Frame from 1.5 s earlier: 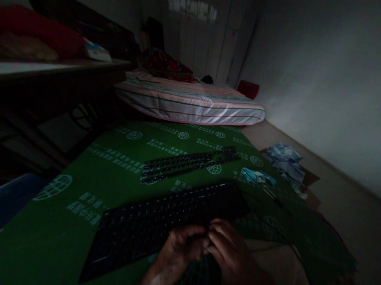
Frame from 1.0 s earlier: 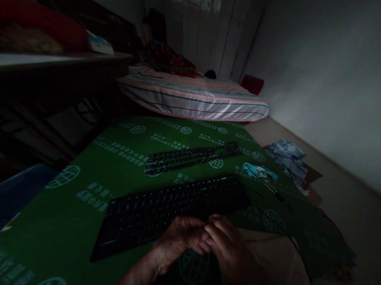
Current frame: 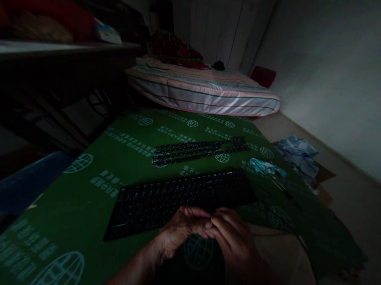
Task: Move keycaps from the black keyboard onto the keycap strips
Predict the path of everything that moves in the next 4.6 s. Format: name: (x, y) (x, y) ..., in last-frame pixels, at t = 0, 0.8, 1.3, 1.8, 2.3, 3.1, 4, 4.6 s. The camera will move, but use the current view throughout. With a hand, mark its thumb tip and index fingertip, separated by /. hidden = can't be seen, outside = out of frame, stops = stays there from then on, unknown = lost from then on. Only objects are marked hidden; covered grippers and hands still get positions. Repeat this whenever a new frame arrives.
small black keycap: hidden hidden (220, 217) (232, 192) (227, 180) (225, 180) hidden hidden
left hand: (213, 225)/(214, 224) (214, 229)/(217, 230) (218, 232)/(221, 232) (206, 216)/(209, 205) (204, 214)/(208, 207) stops
right hand: (216, 230)/(208, 224) (216, 233)/(210, 229) (225, 220)/(219, 218) (234, 194)/(231, 191) (228, 180)/(226, 179) (227, 180)/(224, 180) (227, 187)/(224, 180) (226, 189)/(224, 180)

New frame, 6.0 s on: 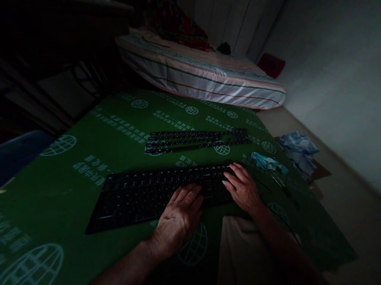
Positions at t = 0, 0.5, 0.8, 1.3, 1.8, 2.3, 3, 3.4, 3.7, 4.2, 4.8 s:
right hand: (225, 182)/(224, 174) (225, 183)/(225, 174) (224, 183)/(226, 171) (223, 183)/(228, 168) (228, 179)/(231, 168) (232, 179)/(233, 171) (235, 177)/(233, 173) (237, 176)/(233, 172) stops

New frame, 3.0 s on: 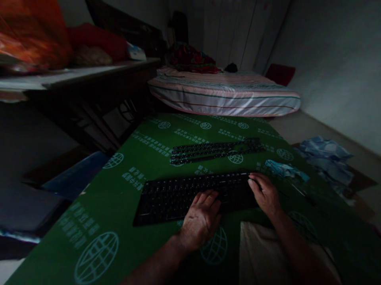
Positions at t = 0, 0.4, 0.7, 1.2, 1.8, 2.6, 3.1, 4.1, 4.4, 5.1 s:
left hand: (219, 214)/(222, 205) (219, 215)/(222, 205) (219, 215)/(222, 205) (218, 214)/(221, 204) (218, 213)/(222, 203) (219, 208)/(222, 199) (221, 207)/(222, 197) stops
right hand: (250, 182)/(248, 178) (251, 181)/(248, 178) (252, 180)/(248, 178) (253, 179)/(247, 178) (253, 179)/(247, 177) (254, 175)/(248, 176) (253, 172)/(248, 176) stops

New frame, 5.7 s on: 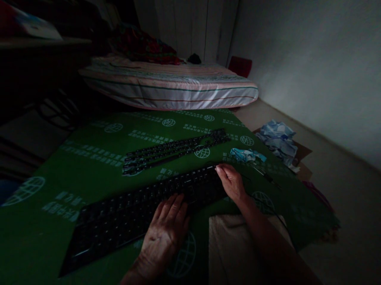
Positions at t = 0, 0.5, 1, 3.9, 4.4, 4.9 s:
small black keycap: hidden hidden hidden (209, 152) (212, 174) (212, 174)
right hand: (219, 169)/(214, 171) (219, 169)/(214, 170) (223, 166)/(217, 168) (210, 153)/(206, 151) (214, 175)/(208, 172) (214, 176)/(209, 174)

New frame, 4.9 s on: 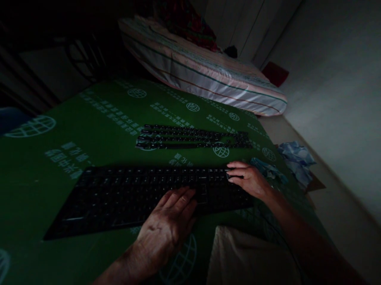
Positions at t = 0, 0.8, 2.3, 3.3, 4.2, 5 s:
right hand: (229, 179)/(224, 174) (230, 178)/(225, 175) (230, 185)/(225, 175) (230, 190)/(227, 178) (249, 181)/(244, 173) (241, 181)/(235, 177)

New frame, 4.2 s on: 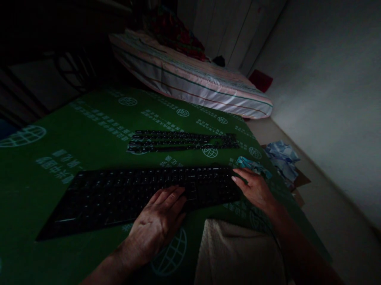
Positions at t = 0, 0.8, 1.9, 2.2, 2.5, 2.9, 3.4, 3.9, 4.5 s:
left hand: (181, 212)/(187, 201) (179, 210)/(185, 199) (179, 211)/(184, 200) (179, 211)/(184, 200) (179, 214)/(184, 203) (189, 216)/(185, 193) (190, 216)/(188, 191) (196, 217)/(194, 191) (189, 214)/(184, 195)
right hand: (234, 177)/(230, 171) (228, 178)/(223, 175) (196, 192)/(200, 180) (195, 189)/(199, 179) (196, 192)/(197, 184) (199, 194)/(198, 184) (203, 193)/(201, 182) (207, 193)/(204, 184) (208, 191)/(204, 184)

